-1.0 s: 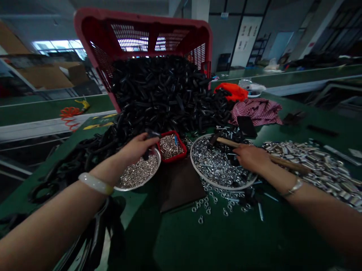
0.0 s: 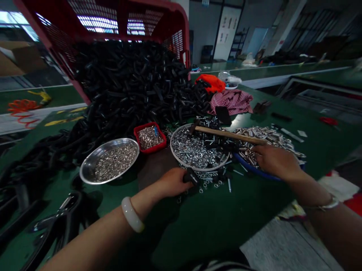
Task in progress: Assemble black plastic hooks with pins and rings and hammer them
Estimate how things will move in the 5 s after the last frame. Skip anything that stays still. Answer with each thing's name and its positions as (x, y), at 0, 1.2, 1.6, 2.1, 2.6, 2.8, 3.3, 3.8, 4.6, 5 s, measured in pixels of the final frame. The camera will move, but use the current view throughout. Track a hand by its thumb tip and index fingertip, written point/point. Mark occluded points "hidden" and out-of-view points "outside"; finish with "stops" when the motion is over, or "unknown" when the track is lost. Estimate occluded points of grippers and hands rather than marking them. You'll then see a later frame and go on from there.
black plastic hook: (189, 177) hidden (202, 148) (179, 158) (174, 165) (173, 174) (167, 184) (165, 168) stops
shiny metal sleeve: hidden (269, 140) (242, 149) (194, 151) (189, 156) (182, 152) (176, 161) hidden hidden hidden
right hand: (254, 155)/(252, 154) (268, 135)/(269, 134) (246, 146)/(248, 145) (197, 149)/(195, 145) (190, 154)/(190, 152) (185, 151)/(180, 145) (178, 155)/(175, 154) (202, 155)/(199, 154) (172, 156)/(168, 151) (177, 148)/(175, 148)

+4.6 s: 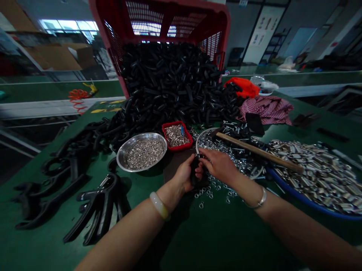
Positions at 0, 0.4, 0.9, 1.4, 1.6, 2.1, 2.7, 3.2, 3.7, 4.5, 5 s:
black plastic hook: (194, 170) (194, 172) (191, 172) (192, 172) (194, 167) (187, 170) (196, 169) (195, 169) (194, 171) (186, 169) (185, 169)
shiny metal sleeve: hidden hidden hidden hidden hidden (191, 152) (187, 156) (185, 158) (186, 159) (196, 165) (197, 167)
left hand: (195, 155)/(201, 161) (198, 154)/(200, 158) (198, 155)/(198, 158) (195, 154)/(199, 158) (192, 153)/(197, 159) (179, 156)/(195, 169) (197, 157)/(194, 164) (194, 153)/(192, 164) (194, 155)/(195, 167) (192, 182)/(187, 163) (179, 140)/(177, 138)
right hand: (200, 159)/(196, 152) (206, 152)/(202, 151) (216, 142)/(214, 143) (206, 152)/(206, 143) (200, 160)/(199, 153) (197, 186)/(188, 180) (204, 154)/(205, 177) (199, 160)/(201, 167) (200, 159)/(202, 170) (195, 167)/(195, 165) (243, 149)/(248, 150)

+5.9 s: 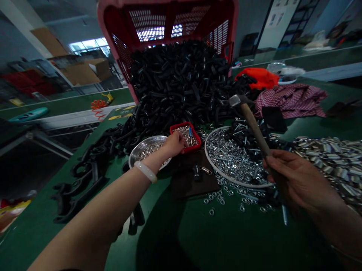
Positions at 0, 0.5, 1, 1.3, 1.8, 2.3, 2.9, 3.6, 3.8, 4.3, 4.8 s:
wooden-handled hammer: (262, 144) (263, 160) (262, 167) (258, 173) (247, 183) (256, 180) (278, 156) (280, 158) stops
black plastic hook: (194, 172) (194, 172) (196, 173) (195, 173) (192, 172) (193, 170) (189, 162) (203, 171) (207, 168) (202, 160) (206, 159)
long black plastic hook arm: hidden hidden hidden hidden hidden hidden hidden (124, 145) (114, 137) (175, 165) (189, 170)
shiny metal sleeve: (206, 170) (206, 170) (206, 170) (206, 170) (206, 170) (206, 170) (195, 160) (209, 158) (211, 155) (206, 150) (212, 150)
small steel pin: (184, 141) (196, 162) (200, 166) hidden hidden hidden hidden hidden hidden hidden hidden
left hand: (187, 138)/(185, 140) (195, 159)/(196, 161) (198, 165)/(198, 167) (198, 172)/(198, 156) (203, 181)/(192, 165) (204, 180)/(191, 165) (203, 174)/(186, 156) (132, 148)/(125, 141) (117, 136)/(115, 138) (169, 131)/(179, 140) (190, 139)/(195, 147)
right hand: (267, 158)/(267, 153) (262, 175)/(265, 166) (263, 179)/(264, 169) (259, 184)/(259, 172) (257, 189)/(245, 172) (261, 185)/(252, 163) (268, 156)/(267, 147) (199, 158)/(203, 162) (201, 155)/(205, 159) (193, 153)/(197, 155) (200, 151)/(204, 153)

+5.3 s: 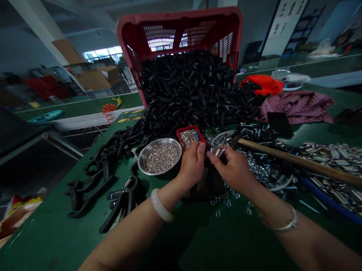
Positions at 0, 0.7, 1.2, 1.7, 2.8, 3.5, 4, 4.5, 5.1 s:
black plastic hook: (214, 161) (214, 165) (213, 167) (211, 172) (205, 167) stops
long black plastic hook arm: (201, 172) (202, 175) (203, 177) (201, 181) (192, 187) (193, 181) (193, 181) (193, 181) (196, 185)
shiny metal sleeve: (219, 151) (220, 156) (218, 158) (212, 164) (210, 170) stops
small steel pin: hidden hidden hidden hidden hidden (193, 138) (213, 165) stops
small steel pin: hidden hidden hidden hidden hidden hidden (199, 147) (200, 165) (203, 171)
left hand: (203, 143)/(205, 151) (202, 145)/(205, 152) (204, 146)/(206, 153) (205, 151)/(205, 163) (213, 190)/(202, 161) (189, 147)/(187, 144) (196, 146)/(195, 147) (199, 166)/(198, 159) (204, 169)/(203, 168)
right hand: (209, 154)/(210, 155) (210, 159)/(213, 162) (209, 159)/(211, 163) (206, 168)/(209, 171) (198, 144)/(196, 143) (194, 139)/(192, 139) (214, 164)/(214, 166) stops

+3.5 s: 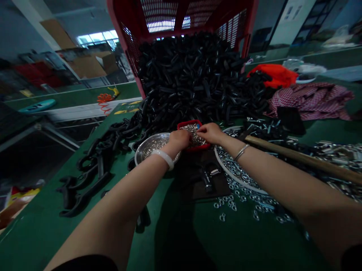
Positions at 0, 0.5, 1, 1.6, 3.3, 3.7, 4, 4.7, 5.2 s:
black plastic hook: (210, 167) (210, 167) (210, 167) (210, 168) (206, 157) (205, 158) stops
long black plastic hook arm: (194, 180) (194, 180) (194, 180) (199, 185) (203, 175) (202, 177) (199, 182) stops
shiny metal sleeve: (214, 172) (214, 172) (214, 172) (215, 172) (210, 160) (209, 164) stops
small steel pin: (197, 133) (218, 165) (216, 165) (217, 165) hidden hidden hidden hidden hidden
small steel pin: hidden (203, 143) (204, 163) (208, 170) hidden hidden hidden hidden hidden
left hand: (191, 143)/(190, 140) (200, 143)/(198, 143) (203, 165)/(202, 157) (209, 169)/(207, 167) (206, 159)/(199, 164) (196, 162)/(193, 157) (173, 157)/(171, 152) (162, 155)/(164, 153) (163, 153)/(163, 153)
right hand: (197, 134)/(195, 135) (220, 164)/(220, 165) (218, 165)/(217, 167) (219, 165)/(220, 167) (213, 160)/(212, 159) (211, 163)/(213, 160) (193, 147)/(190, 146) (170, 150)/(170, 150) (169, 154)/(168, 152)

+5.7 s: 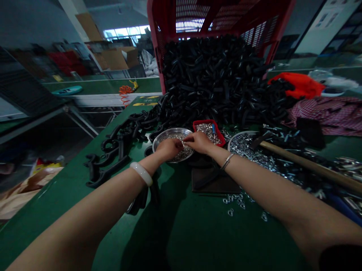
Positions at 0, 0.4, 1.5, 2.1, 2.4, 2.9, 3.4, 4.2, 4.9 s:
black plastic hook: (217, 158) (217, 158) (217, 158) (217, 158) (219, 159) (219, 160) (218, 158) (218, 165) (214, 159)
tiny metal ring: (183, 147) (185, 139) (185, 138) (201, 150) (210, 158) (212, 159) (211, 159) (213, 159) (209, 154)
tiny metal ring: (183, 141) (184, 132) (188, 132) (223, 154) (225, 157) (226, 160) (223, 160) hidden hidden
left hand: (182, 148)/(182, 147) (186, 137)/(187, 137) (185, 138)/(186, 140) (198, 151)/(198, 151) (210, 159)/(209, 158) (212, 159)/(208, 159) (210, 158)/(208, 159) (216, 158)/(213, 163) (204, 158)/(207, 154)
right hand: (185, 143)/(182, 141) (185, 133)/(182, 126) (189, 131)/(188, 125) (226, 157)/(222, 151) (228, 160)/(224, 154) (230, 162)/(224, 158) (233, 166)/(223, 160) (215, 156)/(214, 156) (218, 165)/(216, 165)

